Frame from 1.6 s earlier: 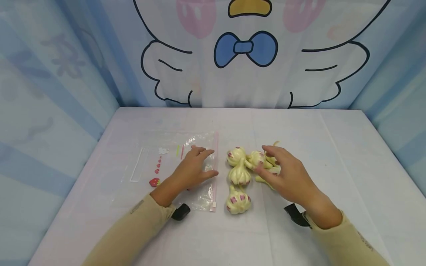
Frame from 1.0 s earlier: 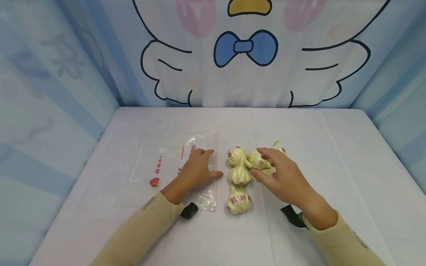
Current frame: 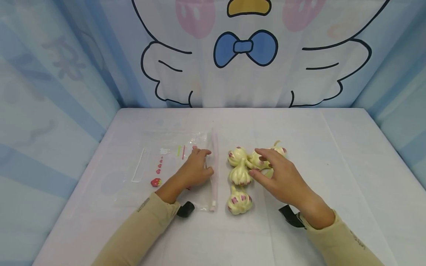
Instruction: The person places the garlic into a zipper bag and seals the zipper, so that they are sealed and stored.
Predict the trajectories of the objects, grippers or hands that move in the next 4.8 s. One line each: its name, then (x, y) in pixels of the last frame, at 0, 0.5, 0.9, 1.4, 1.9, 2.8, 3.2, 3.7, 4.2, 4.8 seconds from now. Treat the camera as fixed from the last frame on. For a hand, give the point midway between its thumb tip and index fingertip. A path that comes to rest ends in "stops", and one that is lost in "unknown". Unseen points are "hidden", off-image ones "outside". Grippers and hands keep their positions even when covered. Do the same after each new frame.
clear zipper bag with pink seal: (173, 169) (174, 167) (178, 163) (180, 162) (184, 160) (195, 154) (194, 154) stops
left hand: (212, 160) (213, 156) (215, 155) (216, 157) (213, 153) (195, 141) (200, 153) (187, 147) stops
right hand: (253, 162) (248, 159) (233, 159) (218, 161) (222, 156) (234, 151) stops

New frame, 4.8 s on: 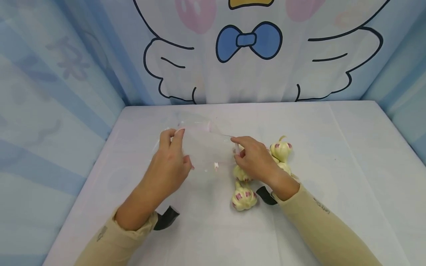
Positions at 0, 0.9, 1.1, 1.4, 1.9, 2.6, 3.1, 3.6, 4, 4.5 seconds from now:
garlic bulb: (241, 174) (241, 174) (241, 174) (241, 174) (241, 174) (241, 174) (241, 174) (245, 172) (246, 173) (247, 164)
left hand: (186, 143) (201, 152) (204, 153) (203, 151) stops
right hand: (234, 147) (236, 144) (237, 144) (235, 145) (236, 144) (251, 155) (249, 157) (247, 159) (249, 160) (256, 157)

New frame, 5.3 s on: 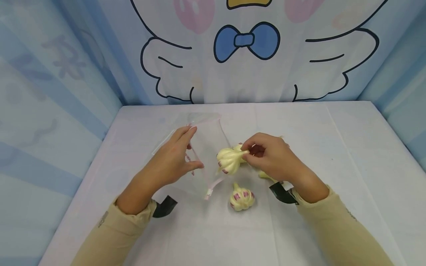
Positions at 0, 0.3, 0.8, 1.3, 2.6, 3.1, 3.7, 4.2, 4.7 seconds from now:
garlic bulb: (229, 160) (218, 159) (210, 158) (210, 156) (199, 153) stops
right hand: (244, 155) (233, 154) (225, 158) (224, 158) (226, 156) (238, 167) (241, 193) stops

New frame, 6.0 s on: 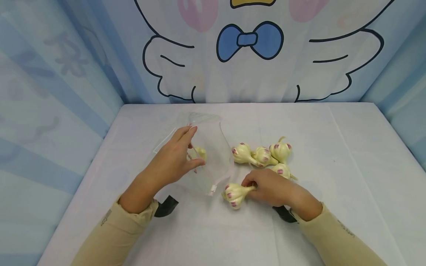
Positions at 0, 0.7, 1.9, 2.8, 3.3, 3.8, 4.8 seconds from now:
garlic bulb: (236, 195) (238, 179) (211, 164) (205, 160) (204, 159) (201, 158) (199, 161)
left hand: (201, 145) (202, 143) (207, 152) (209, 153) (210, 154) (210, 156) (209, 152)
right hand: (246, 190) (251, 175) (224, 167) (219, 166) (212, 165) (207, 165) (267, 165)

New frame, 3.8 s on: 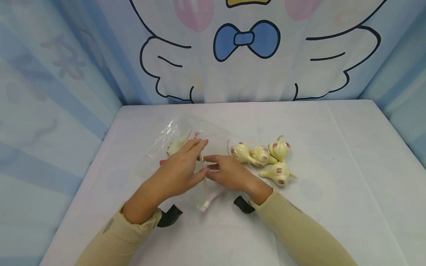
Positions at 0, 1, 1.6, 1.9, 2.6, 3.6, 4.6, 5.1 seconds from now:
garlic bulb: (279, 174) (279, 174) (279, 174) (282, 176) (285, 178) (280, 169) (219, 174) (212, 169)
right hand: (206, 165) (265, 164) (278, 168) (281, 172) (281, 178) (272, 170) (230, 178) (225, 175)

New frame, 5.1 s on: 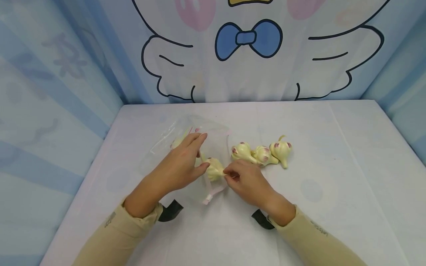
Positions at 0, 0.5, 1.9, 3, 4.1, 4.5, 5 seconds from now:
left hand: (209, 150) (212, 153) (217, 157) (215, 156) (213, 155) stops
right hand: (226, 174) (225, 172) (214, 172) (212, 178) (249, 156) (248, 154) (250, 147)

